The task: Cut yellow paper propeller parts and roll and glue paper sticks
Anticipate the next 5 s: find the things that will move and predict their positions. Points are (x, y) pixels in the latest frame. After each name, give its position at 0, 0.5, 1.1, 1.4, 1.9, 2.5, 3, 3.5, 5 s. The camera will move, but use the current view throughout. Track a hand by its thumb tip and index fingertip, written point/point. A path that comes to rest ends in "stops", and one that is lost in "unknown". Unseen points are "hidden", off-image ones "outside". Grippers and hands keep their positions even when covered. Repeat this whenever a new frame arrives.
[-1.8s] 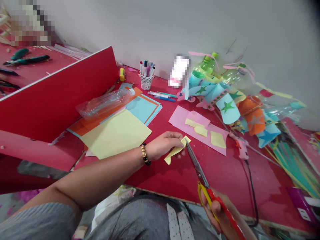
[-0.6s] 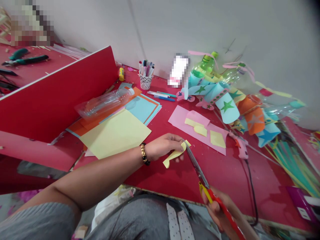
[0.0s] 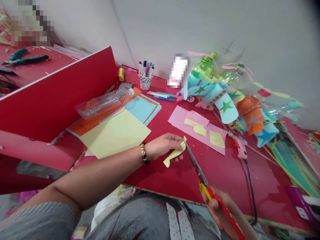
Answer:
scissors with red and yellow handles: (205, 183) (200, 162) (199, 158) stops
yellow paper propeller cutout: (178, 150) (179, 139) (180, 142) (181, 145) (186, 139) (192, 132) (185, 131) (181, 125) (188, 136)
yellow paper offcut strip: (167, 163) (170, 151) (167, 153) (170, 152) (175, 150) (180, 148) stops
left hand: (185, 150)/(183, 152) (187, 144)/(188, 143) (187, 141)/(183, 149) (190, 146)/(185, 153) (186, 141)/(181, 145) (185, 139)/(177, 128) (181, 129)/(179, 132) (173, 122)/(172, 124) (178, 126)/(174, 130)
right hand: (209, 197)/(206, 203) (204, 173)/(205, 167) (204, 166)/(206, 162) (187, 142)/(186, 145) (190, 137)/(189, 143) (193, 136)/(196, 140) (196, 136)/(197, 140) (200, 130)/(200, 134) (191, 137)/(191, 138)

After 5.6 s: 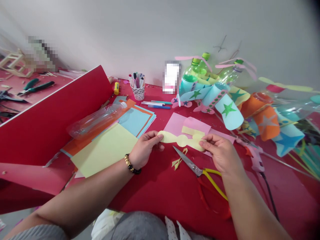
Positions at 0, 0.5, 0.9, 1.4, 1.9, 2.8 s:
yellow paper propeller cutout: (182, 141) (187, 141) (191, 138) (210, 126) (206, 127) (208, 127)
left hand: (163, 135)/(160, 142) (166, 139)/(162, 143) (165, 139)/(163, 142) (166, 140)/(164, 143) (167, 141)/(165, 145) (175, 152)/(173, 152)
right hand: (199, 142)/(202, 141) (208, 138)/(209, 140) (215, 137)/(216, 138) (231, 132)/(231, 134) (225, 129)/(225, 132) (209, 153)/(213, 153)

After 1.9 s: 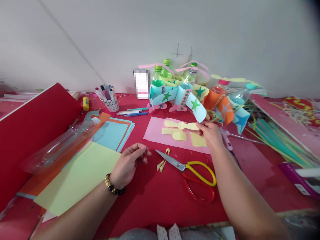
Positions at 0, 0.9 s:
left hand: (145, 148)/(145, 152) (155, 157)/(154, 157)
right hand: (196, 123)/(198, 126) (187, 148)/(190, 147)

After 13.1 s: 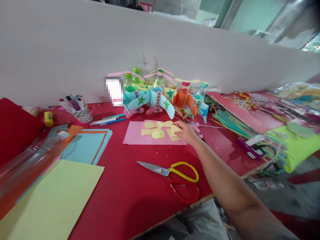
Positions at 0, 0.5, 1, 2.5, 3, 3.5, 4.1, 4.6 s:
small yellow paper square: (174, 132) (176, 133) (164, 140) (154, 152) (157, 156) (156, 157) stops
right hand: (175, 133)/(173, 126) (172, 136)/(171, 127) (164, 146)/(160, 131) (158, 150)/(155, 143) (158, 149)/(155, 148) stops

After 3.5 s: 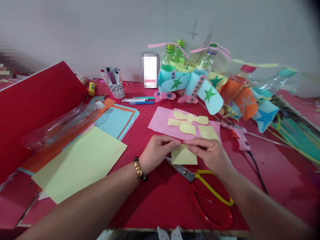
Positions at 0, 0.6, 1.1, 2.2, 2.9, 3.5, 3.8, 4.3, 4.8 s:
small yellow paper square: (184, 155) (183, 157) (184, 157) (183, 160) (183, 159) (184, 160) (184, 161) (184, 163) (186, 156)
left hand: (182, 142)/(183, 145) (183, 145)/(182, 146) (182, 145)/(182, 147) (183, 149)/(182, 151) (182, 148)/(181, 151) (183, 147)/(182, 152) (182, 148)/(181, 152) (183, 151)/(183, 154) (180, 145)/(180, 148)
right hand: (188, 147)/(184, 143) (188, 146)/(184, 144) (187, 146)/(184, 144) (186, 149)/(183, 149) (185, 149)/(182, 148) (186, 149)/(183, 149) (186, 149)/(183, 151) (186, 151)/(184, 154) (189, 146)/(188, 148)

